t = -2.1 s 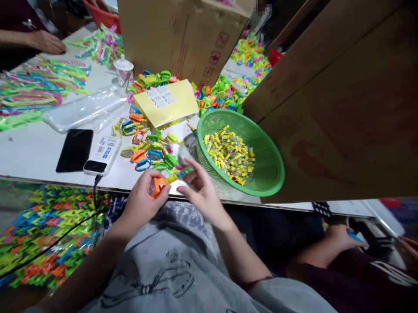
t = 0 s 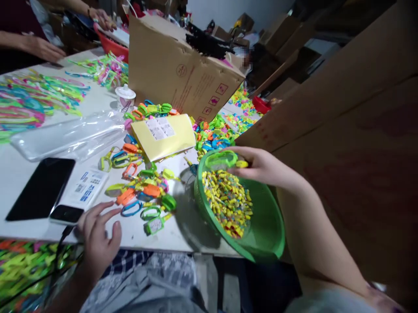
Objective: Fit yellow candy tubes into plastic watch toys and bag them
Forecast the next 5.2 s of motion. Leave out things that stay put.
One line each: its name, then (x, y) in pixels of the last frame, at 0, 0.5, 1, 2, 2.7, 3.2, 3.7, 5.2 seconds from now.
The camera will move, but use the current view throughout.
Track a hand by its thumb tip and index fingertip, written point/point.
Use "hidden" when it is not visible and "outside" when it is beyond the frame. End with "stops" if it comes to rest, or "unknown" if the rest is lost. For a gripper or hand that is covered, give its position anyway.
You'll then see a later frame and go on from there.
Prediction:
green plastic watch toy: (221, 160) (157, 271) (165, 299) (168, 278) (168, 280) (167, 285) (168, 286) (149, 262)
yellow candy tube: (241, 163) (189, 286) (194, 293) (196, 272) (198, 267) (192, 273) (190, 272) (175, 261)
left hand: (123, 218)/(123, 208) (154, 249)/(156, 238) (153, 281)/(155, 257) (161, 280)/(165, 252) (166, 280)/(171, 253) (166, 301)/(170, 266) (165, 303)/(171, 267) (164, 267)/(159, 250)
right hand: (225, 172)/(220, 157) (183, 285)/(189, 256) (195, 308)/(186, 278) (183, 273)/(178, 272) (185, 277)/(184, 263) (177, 286)/(172, 265) (169, 301)/(176, 266) (178, 266)/(166, 253)

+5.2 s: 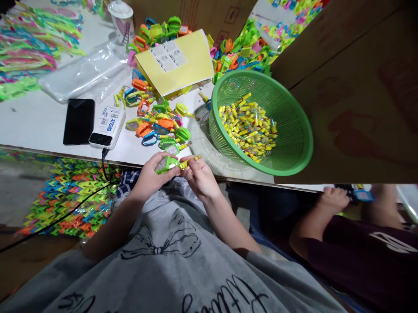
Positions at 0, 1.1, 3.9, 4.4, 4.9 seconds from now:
green plastic watch toy: (167, 164) (167, 171) (153, 148) stops
blue plastic watch toy: hidden hidden (271, 48) (183, 164) (195, 183)
blue plastic watch toy: hidden hidden hidden (174, 165) (178, 180)
left hand: (179, 167)/(175, 159) (181, 171)/(175, 166) (146, 151)/(149, 139) (179, 149)/(181, 149) (181, 164)/(179, 172)
right hand: (190, 160)/(180, 160) (188, 163)/(182, 163) (292, 53)/(272, 51) (198, 186)/(179, 188) (203, 184)/(210, 182)

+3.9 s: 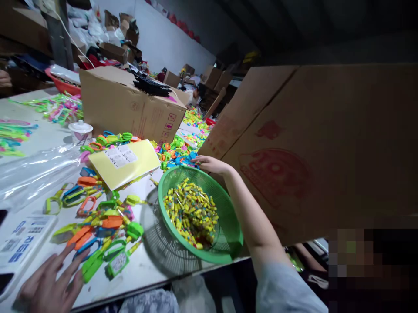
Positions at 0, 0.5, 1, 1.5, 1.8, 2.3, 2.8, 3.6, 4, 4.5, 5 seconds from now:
blue plastic watch toy: (190, 162) (127, 295) outside outside outside outside outside outside outside outside outside
blue plastic watch toy: hidden (110, 312) outside outside outside outside outside outside outside outside outside
yellow candy tube: hidden hidden hidden hidden hidden (152, 298) (139, 311) (144, 307) outside outside outside
left hand: (76, 272)/(84, 256) (117, 290)/(125, 272) (121, 307)/outside outside outside outside outside outside outside outside outside
right hand: (201, 166)/(191, 163) outside outside outside outside (167, 278)/(157, 280) (146, 302)/(141, 294) (144, 305)/(139, 302) outside/(141, 305) outside/(144, 312) outside

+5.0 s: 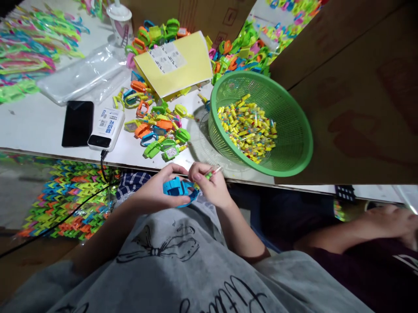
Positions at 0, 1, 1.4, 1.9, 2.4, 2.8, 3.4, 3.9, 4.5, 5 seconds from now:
blue plastic watch toy: (187, 188) (192, 186) (193, 189) (190, 122) (202, 120) stops
blue plastic watch toy: (172, 187) (180, 190) (181, 194) (143, 159) (155, 165) (151, 165) (169, 167) (171, 169) (166, 169) (164, 176)
yellow candy tube: (206, 177) (208, 180) (209, 184) (202, 157) (196, 134) (191, 118) stops
yellow candy tube: hidden hidden hidden hidden hidden hidden (189, 160) (192, 163) (190, 166) (186, 171)
left hand: (188, 202)/(187, 177) (195, 199)/(190, 176) (197, 203)/(191, 180) (157, 150)/(145, 150) (160, 152)/(155, 152) (153, 153)/(155, 154) (177, 173)/(171, 157) (179, 175)/(176, 160) (171, 173)/(180, 174) (164, 173)/(176, 182)
right hand: (190, 172)/(195, 184) (219, 166)/(209, 182) (219, 169)/(208, 185) (189, 133)/(192, 124) (250, 134)/(243, 132) (250, 134)/(246, 134) (197, 152)/(193, 152) (200, 157)/(195, 156) (202, 160)/(192, 165) (197, 166)/(191, 167)

